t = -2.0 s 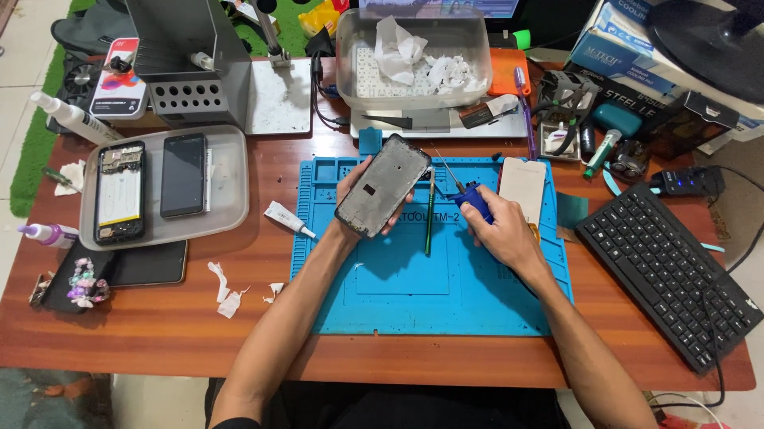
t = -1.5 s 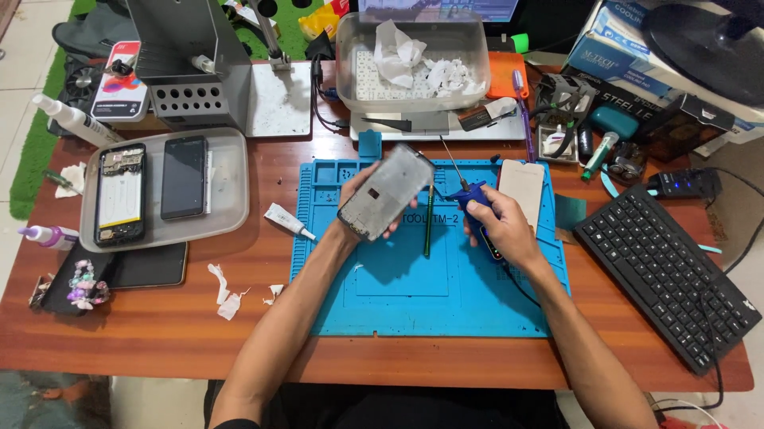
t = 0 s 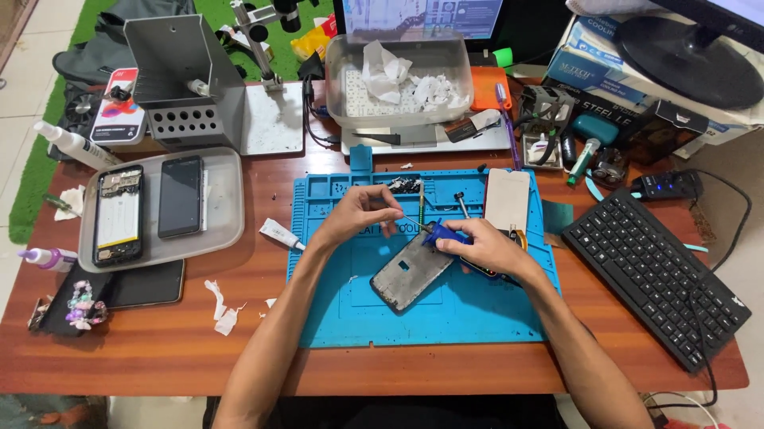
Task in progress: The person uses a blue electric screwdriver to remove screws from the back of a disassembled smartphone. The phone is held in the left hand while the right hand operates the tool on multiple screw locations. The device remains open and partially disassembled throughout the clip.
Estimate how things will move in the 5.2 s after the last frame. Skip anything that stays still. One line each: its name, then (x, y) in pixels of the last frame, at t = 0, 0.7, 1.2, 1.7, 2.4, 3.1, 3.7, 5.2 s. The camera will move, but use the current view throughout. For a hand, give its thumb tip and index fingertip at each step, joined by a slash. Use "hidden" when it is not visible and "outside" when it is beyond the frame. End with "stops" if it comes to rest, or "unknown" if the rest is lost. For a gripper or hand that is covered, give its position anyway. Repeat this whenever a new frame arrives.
gray metal phone frame: (413, 272) (418, 273) (420, 272) (428, 269) (423, 214) (387, 183) (375, 187) (381, 191)
blue electric screwdriver: (451, 238) (455, 242) (457, 242) (464, 241) (483, 214) (454, 239) (455, 226) (464, 220)
left hand: (400, 215)/(402, 212) (392, 223)/(391, 221) (392, 224)/(386, 226) (396, 225)/(390, 231) (387, 196)/(396, 182) (393, 191)/(408, 173) (353, 165)/(398, 169) (363, 169)/(401, 196)
right hand: (431, 243)/(439, 250) (442, 251)/(446, 251) (442, 251)/(443, 249) (452, 251)/(451, 248) (478, 202)/(463, 209) (441, 234)/(428, 235) (443, 233)/(447, 225) (447, 225)/(459, 218)

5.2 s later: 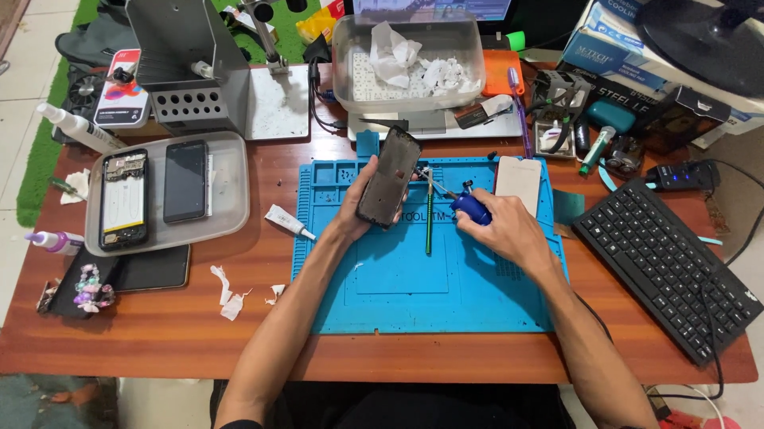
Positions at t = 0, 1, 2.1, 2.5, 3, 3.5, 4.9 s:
gray metal phone frame: (388, 178) (389, 176) (386, 176) (383, 173) (385, 174) (377, 171) (371, 163)
blue electric screwdriver: (473, 209) (470, 218) (467, 224) (464, 227) (468, 220) (462, 231) (459, 228)
left hand: (370, 155)/(409, 183) (373, 150)/(409, 181) (368, 151)/(409, 173) (364, 152)/(407, 167) (364, 152)/(408, 165) (354, 150)/(400, 158) (336, 149)/(395, 149)
right hand: (455, 213)/(468, 206) (452, 225)/(465, 216) (451, 233)/(461, 226) (446, 238)/(457, 228) (451, 232)/(461, 221) (444, 243)/(451, 231) (445, 240)/(450, 224)

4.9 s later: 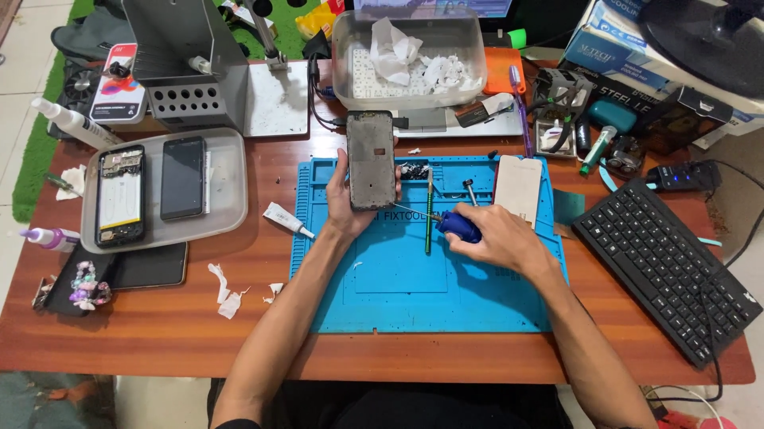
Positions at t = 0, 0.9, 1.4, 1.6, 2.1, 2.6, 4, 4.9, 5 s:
gray metal phone frame: (371, 160) (396, 176) stops
blue electric screwdriver: (460, 226) (448, 238) (443, 243) (447, 245) (446, 244) (446, 243) (448, 232) (443, 241) (444, 241)
left hand: (336, 146)/(396, 146) (372, 155)/(420, 173) (372, 157)/(418, 172) (377, 157)/(424, 170) (379, 160)/(426, 169) (377, 158)/(427, 171) (369, 153)/(416, 165) (371, 151)/(420, 167) (375, 153)/(423, 170)
right hand: (445, 238)/(451, 222) (435, 253)/(440, 237) (431, 257)/(436, 244) (435, 258)/(438, 244) (434, 258)/(439, 246) (433, 256)/(437, 240) (434, 245)/(442, 224) (428, 256)/(434, 234) (430, 257)/(436, 236)

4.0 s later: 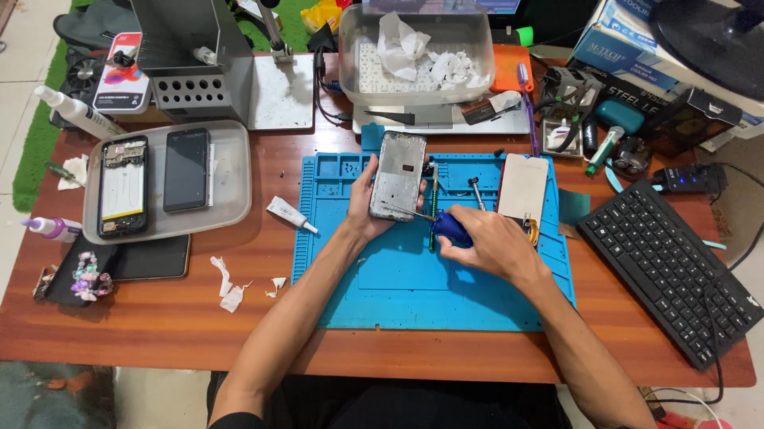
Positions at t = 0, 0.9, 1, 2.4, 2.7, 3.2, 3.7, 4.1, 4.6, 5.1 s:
gray metal phone frame: (398, 176) (401, 174) (403, 176) (371, 159) (360, 156) (362, 156) (366, 157) stops
blue electric screwdriver: (452, 230) (448, 239) (448, 239) (459, 219) stops
left hand: (375, 149)/(421, 162) (377, 147)/(426, 163) (381, 148)/(428, 166) (334, 147)/(390, 143) (326, 143)/(376, 138) (340, 144)/(381, 148) (332, 147)/(386, 147) (332, 146)/(390, 149) stops
right hand: (439, 243)/(447, 221) (433, 253)/(438, 231) (434, 255)/(440, 233) (442, 231)/(453, 213) (445, 227)/(457, 208) (451, 223)/(464, 205) (448, 224)/(461, 206) stops

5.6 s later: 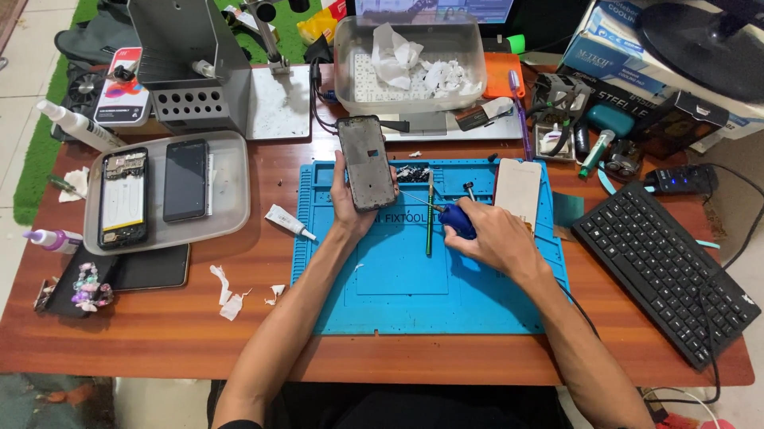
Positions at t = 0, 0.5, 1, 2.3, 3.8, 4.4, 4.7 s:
gray metal phone frame: (366, 162) (367, 163) (367, 163) (374, 166) (384, 171) stops
left hand: (334, 154)/(384, 147) (335, 153)/(385, 148) (334, 153)/(385, 149) (349, 149)/(391, 151) (364, 151)/(400, 163) (357, 149)/(394, 159) (356, 148)/(391, 159)

